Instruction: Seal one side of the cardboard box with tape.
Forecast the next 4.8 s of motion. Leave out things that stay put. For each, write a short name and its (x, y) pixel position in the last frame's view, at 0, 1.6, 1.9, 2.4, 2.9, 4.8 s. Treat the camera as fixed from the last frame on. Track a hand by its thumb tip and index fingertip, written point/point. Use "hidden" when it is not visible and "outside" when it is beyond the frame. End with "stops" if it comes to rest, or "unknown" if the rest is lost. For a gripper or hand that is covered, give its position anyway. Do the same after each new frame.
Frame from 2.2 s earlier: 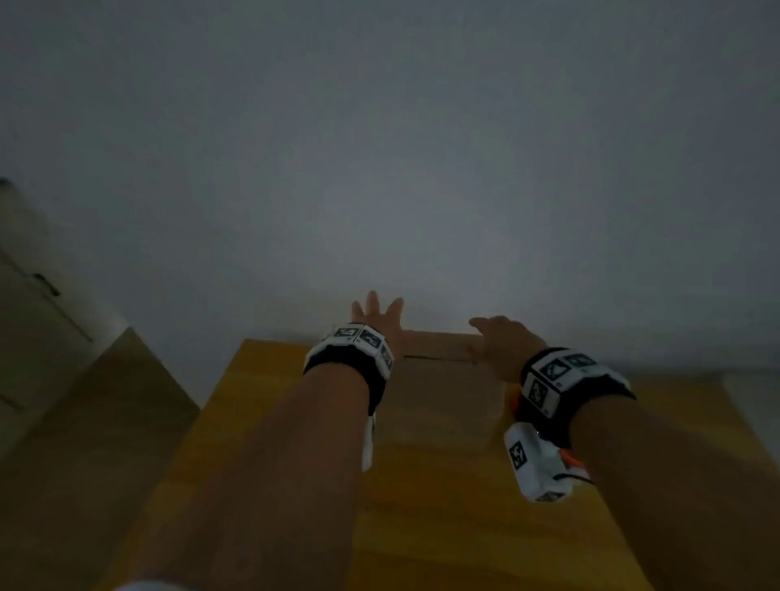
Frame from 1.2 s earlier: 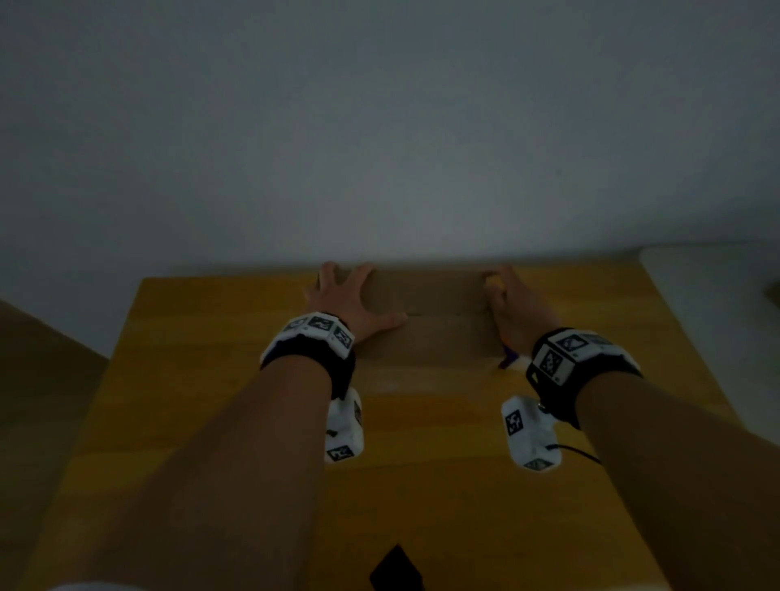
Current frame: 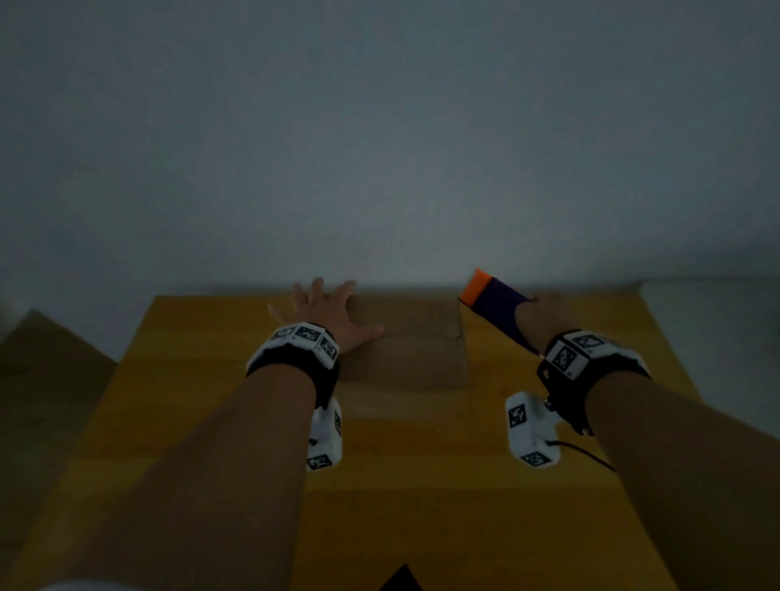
brown cardboard box: (390, 347) (353, 383) (353, 383) (353, 383) (353, 383) (365, 371)
blue and orange tape dispenser: (506, 310) (334, 285) (330, 272) (356, 311) (358, 308) (372, 319)
left hand: (384, 326)/(351, 281) (258, 296)/(261, 306) (254, 291)/(261, 290) (290, 321)/(297, 327) (274, 324)/(273, 330) (274, 340)/(281, 349)
right hand: (527, 314)/(531, 327) (366, 311)/(360, 279) (362, 286)/(358, 264) (373, 328)/(377, 298) (393, 324)/(376, 295) (403, 338)/(386, 303)

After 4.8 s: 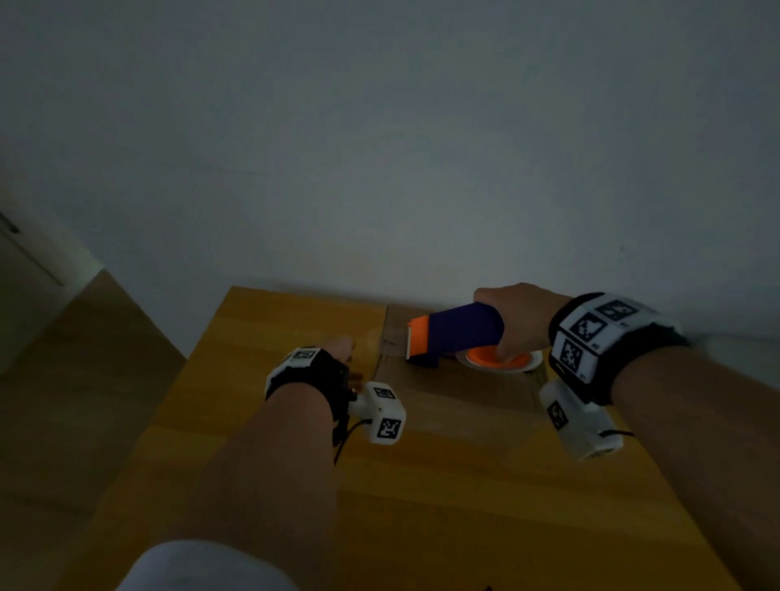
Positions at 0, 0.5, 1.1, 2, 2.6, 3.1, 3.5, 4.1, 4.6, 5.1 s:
brown cardboard box: (457, 384) (457, 384) (468, 387) (485, 385) (495, 386) (450, 358) (445, 360) (454, 358) stops
blue and orange tape dispenser: (472, 335) (471, 334) (477, 336) (556, 353) (559, 359) (521, 338) (514, 335) (544, 344) (594, 353) (608, 350)
left hand: (355, 341)/(355, 351) (366, 345)/(359, 356) (403, 336)/(390, 336) (399, 322)/(385, 326) (476, 339)/(403, 312) (386, 308)/(362, 300) (443, 324)/(434, 289) (444, 325)/(432, 289) (440, 318)/(430, 288) (413, 310)/(405, 282)
right hand: (494, 357)/(480, 321) (494, 358)/(479, 322) (484, 351)/(461, 301) (571, 363)/(522, 315) (566, 369)/(526, 324) (522, 351)/(496, 319) (520, 345)/(487, 300) (567, 361)/(520, 311) (610, 368)/(561, 324) (641, 373)/(607, 335)

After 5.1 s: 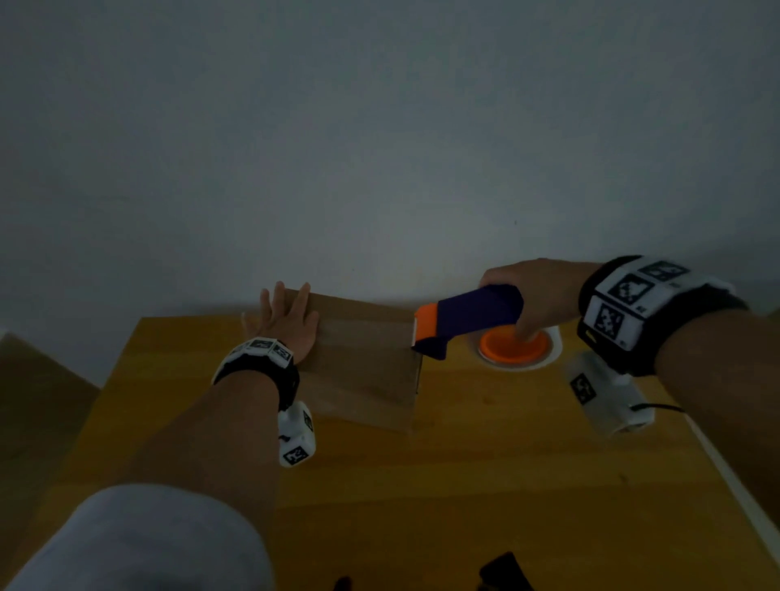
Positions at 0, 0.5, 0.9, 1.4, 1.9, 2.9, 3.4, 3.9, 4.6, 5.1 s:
brown cardboard box: (342, 356) (338, 355) (335, 350) (337, 348) (334, 352) (335, 353) (329, 349) (327, 351) stops
blue and orange tape dispenser: (485, 322) (468, 342) (473, 346) (480, 341) (480, 338) (477, 350) (502, 360) (456, 354) (436, 346) (448, 349)
left hand: (315, 313)/(306, 286) (326, 315)/(306, 286) (418, 342)/(398, 296) (425, 403)/(434, 312) (431, 396)/(427, 324) (425, 390)/(420, 327) (417, 384)/(414, 330) (407, 398)/(419, 311) (394, 405)/(420, 314) (397, 397)/(417, 307)
right hand: (514, 339)/(484, 307) (494, 352)/(479, 325) (478, 369)/(483, 330) (504, 360)/(495, 333) (476, 364)/(487, 318) (455, 384)/(471, 360) (484, 390)/(500, 365) (469, 370)/(478, 364) (456, 343)/(467, 343) (439, 367)/(473, 364)

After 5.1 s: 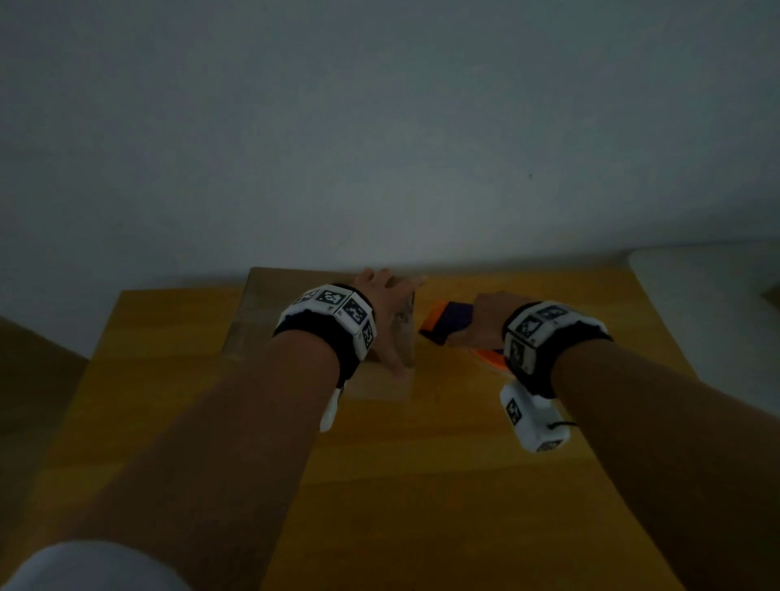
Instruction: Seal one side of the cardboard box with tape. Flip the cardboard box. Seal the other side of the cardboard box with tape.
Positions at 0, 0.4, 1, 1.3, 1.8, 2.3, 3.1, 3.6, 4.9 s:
brown cardboard box: (319, 329) (326, 330) (334, 336) (335, 342) (349, 352) (352, 392) (365, 412) stops
blue and orange tape dispenser: (463, 329) (462, 345) (417, 352) (417, 352) (417, 352) (417, 352) (457, 346) (471, 340) (365, 311)
left hand: (403, 376)/(423, 275) (366, 320)/(349, 263) (284, 323)/(265, 280) (282, 331)/(257, 299) (316, 315)/(299, 296) (325, 306)/(315, 296) (353, 322)/(336, 307) (367, 289)/(356, 281) (300, 296)/(303, 294)
right hand: (447, 341)/(485, 338) (472, 355)/(469, 309) (387, 302)/(413, 327) (375, 318)/(411, 336) (413, 304)/(442, 330) (393, 304)/(390, 297) (460, 379)/(476, 355) (487, 336)/(501, 326) (399, 320)/(388, 262)

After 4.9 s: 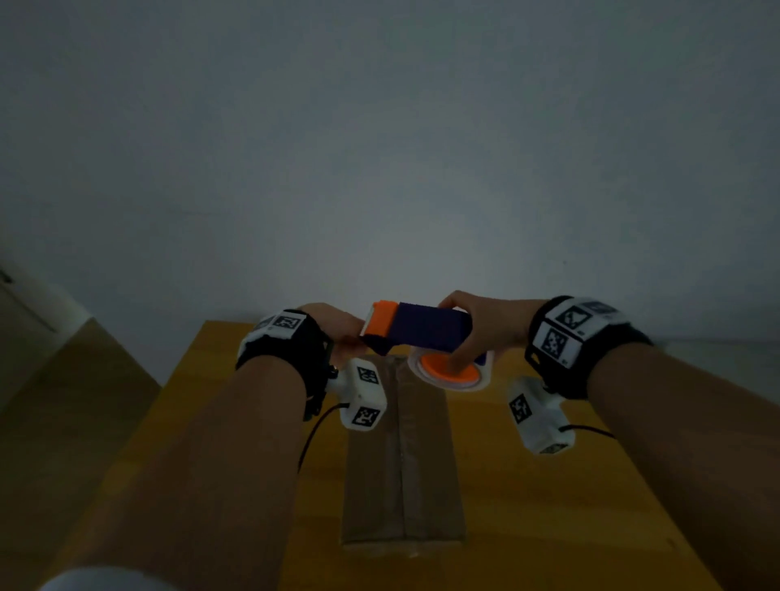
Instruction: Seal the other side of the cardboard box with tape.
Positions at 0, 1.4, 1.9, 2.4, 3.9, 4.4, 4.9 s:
brown cardboard box: (403, 453) hidden hidden (417, 449) stops
blue and orange tape dispenser: (430, 338) (488, 334) (490, 330) (489, 330) (523, 337) (495, 344) (473, 343)
right hand: (443, 365)/(437, 317) (487, 357)/(499, 322) (486, 353)/(497, 316) (490, 352)/(502, 315) (540, 354)/(544, 319) (521, 356)/(521, 343) (489, 342)/(489, 328)

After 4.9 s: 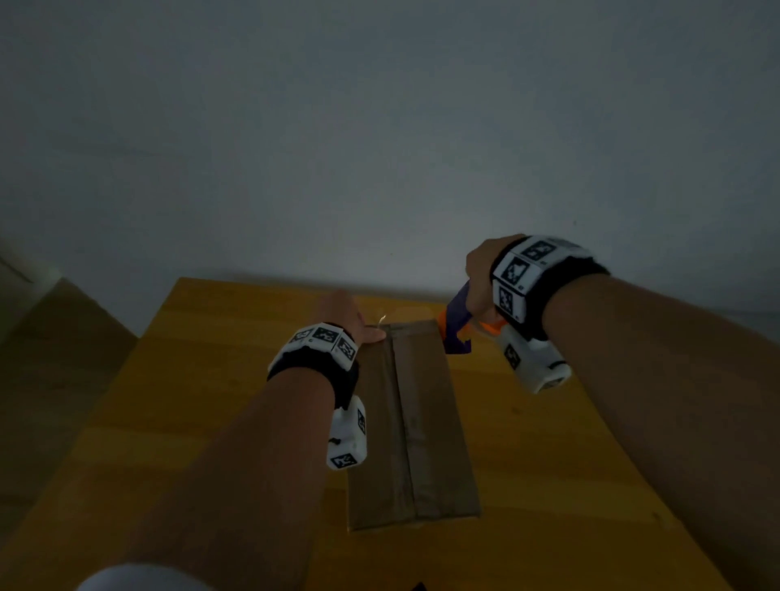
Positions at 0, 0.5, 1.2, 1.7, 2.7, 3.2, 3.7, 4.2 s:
blue and orange tape dispenser: (467, 317) (458, 317) (477, 348) (472, 364) stops
left hand: (385, 332)/(359, 330) (386, 334)/(364, 332) (382, 330)/(366, 337) (378, 314)/(378, 312) (369, 320)/(365, 324) (371, 319)/(366, 323) (359, 324)/(356, 322) (380, 320)/(375, 304)
right hand: (485, 313)/(486, 298) (476, 290)/(479, 288) (476, 367)/(498, 343) (421, 304)/(415, 306) (463, 307)/(430, 294) (438, 315)/(435, 317) (441, 335)/(453, 345) (439, 334)/(458, 356)

